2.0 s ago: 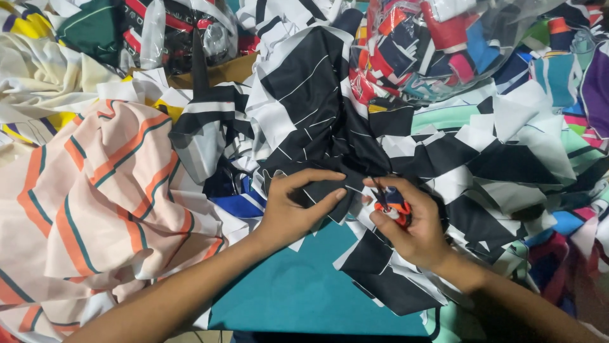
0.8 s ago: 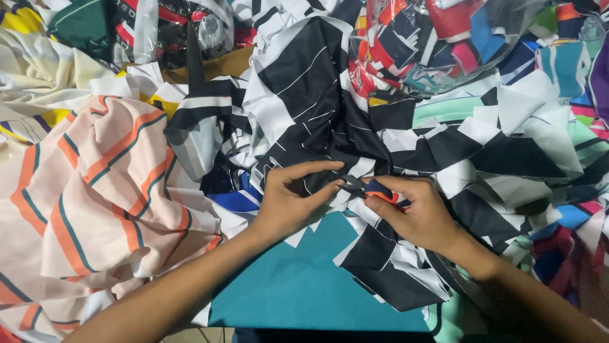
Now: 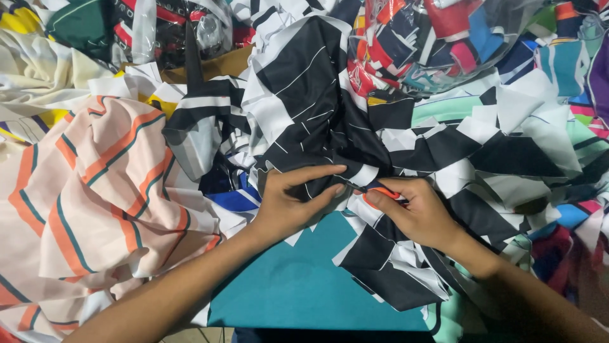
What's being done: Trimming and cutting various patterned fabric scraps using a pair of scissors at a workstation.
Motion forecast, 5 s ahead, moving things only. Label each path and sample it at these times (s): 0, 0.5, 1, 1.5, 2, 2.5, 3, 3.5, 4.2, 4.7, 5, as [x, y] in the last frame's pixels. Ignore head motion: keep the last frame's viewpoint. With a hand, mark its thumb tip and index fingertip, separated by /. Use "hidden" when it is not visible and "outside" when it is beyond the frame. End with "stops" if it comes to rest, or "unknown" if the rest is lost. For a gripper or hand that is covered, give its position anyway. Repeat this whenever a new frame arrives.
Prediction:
left hand: [342, 185]/[347, 164] [346, 189]/[349, 167] [346, 190]/[349, 168] [346, 195]/[349, 171] [346, 197]/[348, 172] [340, 184]/[343, 161] [348, 186]/[352, 165] [346, 188]/[349, 164] [343, 191]/[345, 166] stops
right hand: [374, 194]/[379, 213] [367, 196]/[381, 219] [366, 196]/[377, 219] [367, 198]/[378, 218] [366, 197]/[387, 222] [369, 191]/[389, 219] [363, 195]/[381, 221] [366, 192]/[379, 218] [370, 191]/[387, 220] stops

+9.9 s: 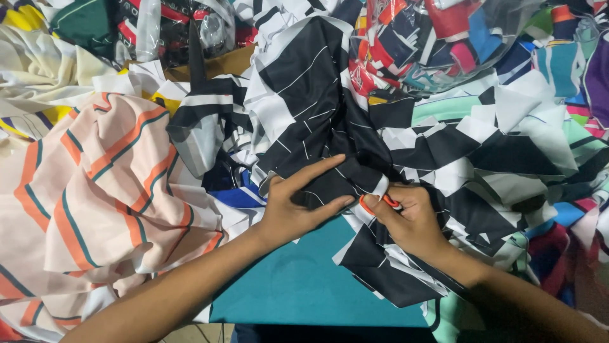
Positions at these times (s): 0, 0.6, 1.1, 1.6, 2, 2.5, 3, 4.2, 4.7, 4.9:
left hand: [349, 197]/[345, 154] [352, 197]/[349, 157] [353, 200]/[349, 158] [353, 204]/[350, 160] [353, 203]/[346, 150] [337, 181]/[319, 139] [342, 189]/[324, 142] [351, 203]/[342, 152] [340, 186]/[341, 157] [346, 193]/[345, 158]

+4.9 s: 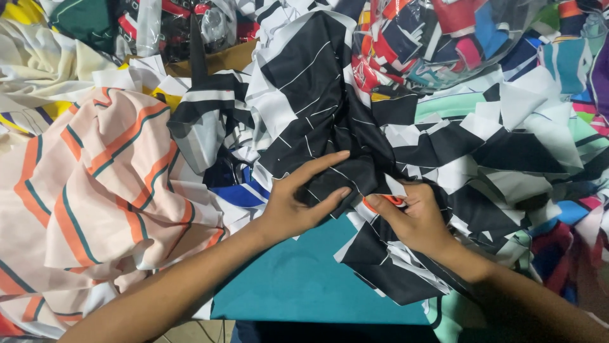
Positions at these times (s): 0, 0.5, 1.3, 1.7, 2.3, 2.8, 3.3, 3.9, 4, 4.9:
orange-handled scissors: [389, 200] [388, 201] [385, 202] [389, 194] [385, 197] [383, 198] [383, 199] [383, 200] [384, 201] [394, 187]
left hand: [349, 191]/[348, 155] [350, 196]/[346, 149] [354, 202]/[352, 152] [335, 174]/[337, 138] [340, 180]/[330, 136] [343, 185]/[333, 140] [347, 190]/[339, 146] [350, 195]/[348, 152] [350, 194]/[346, 151] [335, 167]/[329, 136]
right hand: [370, 195]/[386, 223] [373, 198]/[385, 223] [369, 200]/[385, 224] [374, 192]/[397, 224] [367, 192]/[389, 224] [368, 195]/[390, 226] [369, 198]/[389, 228] [368, 198]/[389, 230] [369, 199]/[391, 230] [376, 177]/[392, 218]

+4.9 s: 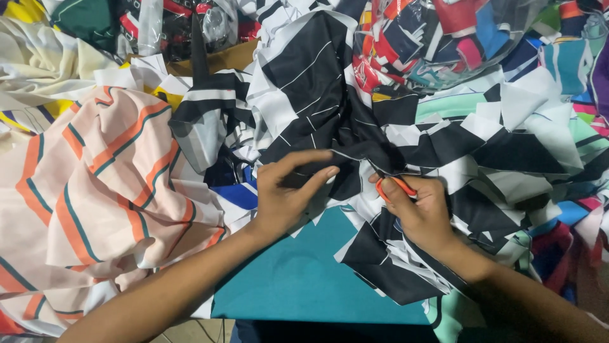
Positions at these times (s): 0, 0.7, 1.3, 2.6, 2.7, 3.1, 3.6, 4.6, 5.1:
orange-handled scissors: [395, 187] [394, 192] [426, 182] [395, 188] [395, 188] [392, 191] [385, 189] [380, 190] [383, 196]
left hand: [336, 167]/[330, 136] [341, 180]/[353, 158] [352, 202]/[341, 200] [337, 182]/[330, 150] [337, 182]/[332, 152] [351, 181]/[338, 153] [345, 174]/[324, 155] [349, 177]/[330, 158] [344, 164]/[325, 154]
right hand: [377, 177]/[393, 218] [395, 185]/[370, 193] [452, 163]/[406, 176] [397, 179]/[364, 182] [395, 180]/[364, 182] [388, 181]/[380, 214] [376, 180]/[384, 213] [377, 181]/[375, 211] [382, 172]/[375, 211]

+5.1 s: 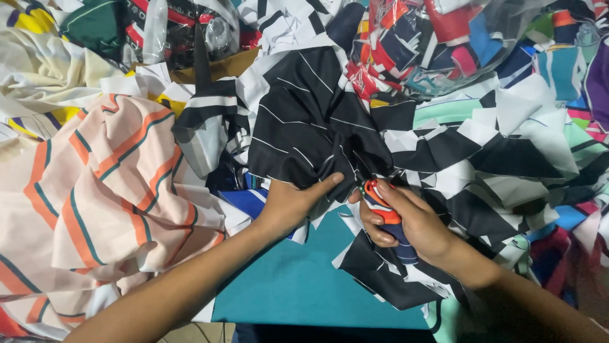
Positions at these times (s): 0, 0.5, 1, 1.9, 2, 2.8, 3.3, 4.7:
orange-handled scissors: [380, 200] [380, 199] [369, 209] [361, 205] [364, 202] [359, 207] stops
left hand: [342, 169]/[324, 159] [355, 169]/[335, 167] [339, 162]/[333, 157] [337, 163]/[331, 163] [338, 165]/[329, 152] [348, 167]/[331, 168] [346, 172]/[331, 170] [337, 188]/[320, 187]
right hand: [379, 177]/[372, 216] [376, 178]/[366, 202] [368, 192]/[341, 204] [363, 189]/[334, 200] [368, 188]/[334, 194] [366, 191]/[342, 204] [361, 191]/[341, 205] [361, 193]/[343, 211]

